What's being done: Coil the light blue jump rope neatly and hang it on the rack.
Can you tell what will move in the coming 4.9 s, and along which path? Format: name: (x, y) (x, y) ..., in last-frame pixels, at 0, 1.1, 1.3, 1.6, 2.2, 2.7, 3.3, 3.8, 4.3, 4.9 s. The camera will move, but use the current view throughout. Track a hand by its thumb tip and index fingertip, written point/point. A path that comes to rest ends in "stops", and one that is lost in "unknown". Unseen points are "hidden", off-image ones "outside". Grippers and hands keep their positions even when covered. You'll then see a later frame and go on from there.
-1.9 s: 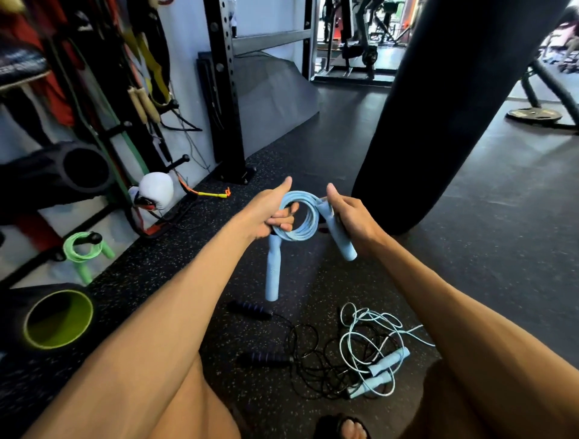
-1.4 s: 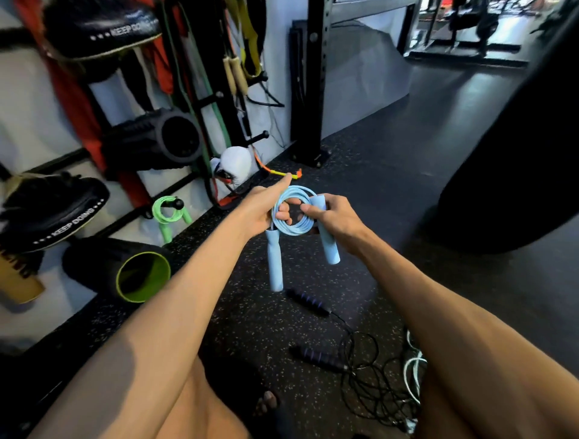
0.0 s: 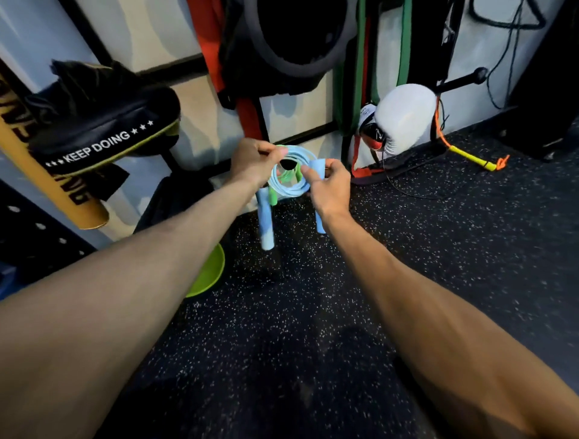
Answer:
light blue jump rope: (291, 179) (289, 161) (284, 166) (284, 166) hidden hidden hidden hidden hidden hidden
left hand: (286, 149)/(282, 151) (273, 179)/(270, 158) (298, 211)/(300, 207) (431, 297)/(428, 301) outside outside unknown
right hand: (303, 167)/(318, 165) (305, 205)/(308, 187) (333, 232)/(328, 228) (477, 346)/(470, 342) outside outside unknown

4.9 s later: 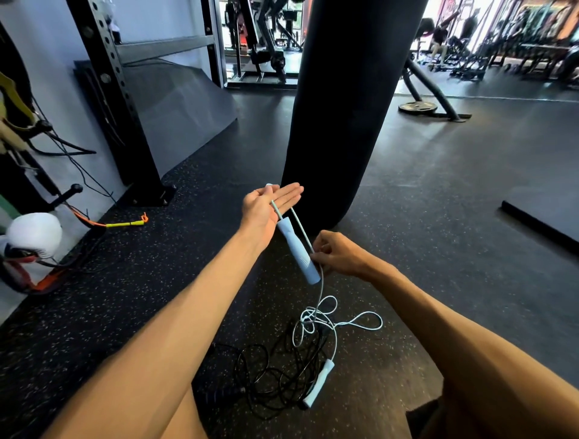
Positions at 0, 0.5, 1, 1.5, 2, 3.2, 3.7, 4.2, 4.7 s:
light blue jump rope: (317, 290) (336, 304) (338, 308) (338, 312) (333, 289) (307, 268) (328, 269) (317, 270) (312, 267)
left hand: (271, 188)/(281, 189) (302, 205)/(298, 210) (299, 217)/(300, 229) (304, 209)/(314, 219) (303, 195)/(310, 205) (307, 212)/(307, 220) (317, 215)/(316, 229) (292, 190)/(304, 196) (276, 182)/(277, 195)
right hand: (311, 254)/(315, 252) (315, 230)/(312, 233) (323, 248)/(328, 252) (331, 204)/(329, 211) (327, 216)/(333, 219) (318, 218)/(319, 224) (326, 207)/(333, 215) (317, 233)/(321, 236) (317, 226)/(320, 234)

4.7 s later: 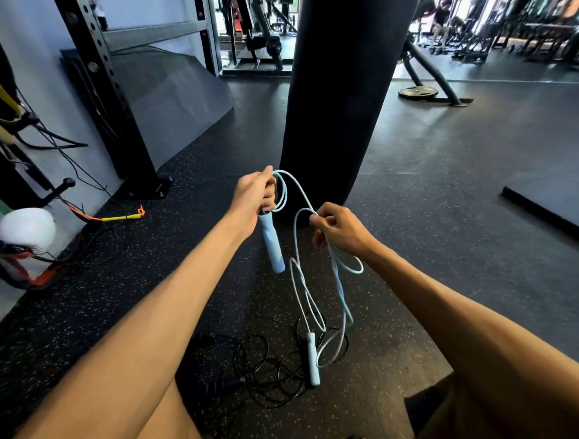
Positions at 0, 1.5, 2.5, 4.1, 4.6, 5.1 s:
light blue jump rope: (306, 258) (295, 242) (265, 240) (300, 262) (313, 278) (307, 260)
left hand: (269, 171)/(269, 185) (166, 211)/(173, 216) (197, 185)/(192, 194) (218, 190)/(212, 201) (143, 227)/(148, 216) (98, 217)/(118, 217)
right hand: (312, 216)/(315, 224) (411, 223)/(412, 222) (381, 263)/(380, 264) (340, 261)/(338, 264) (413, 302)/(413, 303) (449, 295)/(431, 295)

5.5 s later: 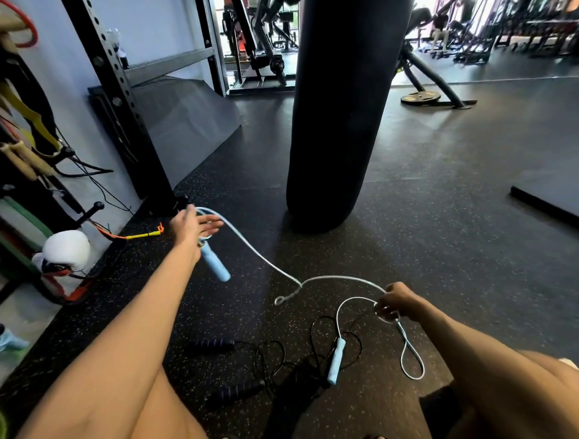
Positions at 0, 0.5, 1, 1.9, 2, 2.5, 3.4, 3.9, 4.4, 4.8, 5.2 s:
light blue jump rope: (297, 284) (292, 280) (307, 276) (325, 272) (326, 270) (323, 268) (327, 262) (323, 258) (315, 251) (291, 257) (289, 262)
left hand: (189, 208)/(201, 214) (277, 213)/(264, 223) (294, 209)/(286, 222) (306, 216)/(298, 223) (307, 223)/(296, 232) (313, 225)/(299, 239) (272, 199)/(278, 202) (250, 217)/(254, 219) (200, 224)/(209, 227) (223, 208)/(225, 211) (239, 207)/(237, 218)
right hand: (382, 309)/(383, 308) (339, 304)/(335, 285) (308, 259)/(305, 266) (313, 239)/(311, 243) (314, 235)/(314, 240) (321, 224)/(326, 229) (316, 238)/(324, 232) (353, 233)/(341, 240) (385, 252)/(383, 254) (354, 259)/(352, 257) (341, 262)/(348, 272)

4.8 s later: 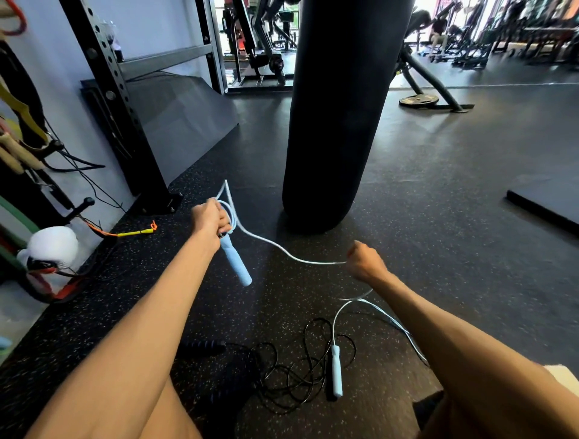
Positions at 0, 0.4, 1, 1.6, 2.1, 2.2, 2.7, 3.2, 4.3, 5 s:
light blue jump rope: (285, 258) (283, 263) (292, 289) (311, 284) (302, 257) (301, 257) (293, 258) (302, 258) (304, 270) (305, 280)
left hand: (215, 206)/(217, 209) (232, 205)/(229, 217) (255, 240)/(242, 242) (277, 242)/(264, 252) (251, 192)/(248, 201) (247, 189)/(247, 196) (257, 181)/(265, 187) (273, 192)/(276, 205) (271, 182)/(279, 189) (295, 220)/(293, 242)
right hand: (349, 261)/(347, 258) (336, 264)/(343, 274) (320, 261)/(315, 254) (299, 245)/(299, 250) (320, 241)/(328, 241) (315, 245)/(324, 244) (296, 255)/(301, 259) (308, 237)/(311, 242) (298, 254)/(306, 252) (307, 224)/(308, 229)

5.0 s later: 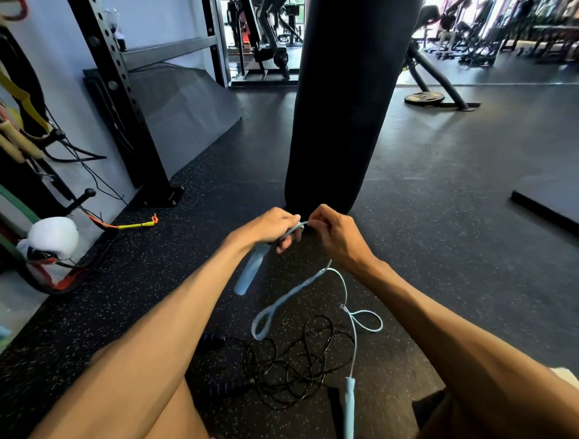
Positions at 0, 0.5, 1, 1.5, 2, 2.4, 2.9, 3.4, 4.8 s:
light blue jump rope: (308, 276) (305, 253) (306, 249) (298, 255) (295, 241) (296, 262) (280, 264) (289, 270) (309, 268)
left hand: (299, 215)/(296, 238) (287, 181)/(286, 200) (262, 174)/(272, 181) (256, 183)/(254, 195) (187, 205)/(189, 209) (200, 208)/(194, 211) (256, 202)/(245, 207) (280, 204)/(268, 212) (301, 221)/(296, 232)
right hand: (311, 219)/(312, 225) (316, 221)/(321, 229) (304, 237)/(314, 229) (318, 245)/(314, 236) (366, 258)/(364, 256) (370, 277)/(366, 283) (338, 283)/(328, 282) (299, 248)/(293, 258) (309, 228)/(311, 231)

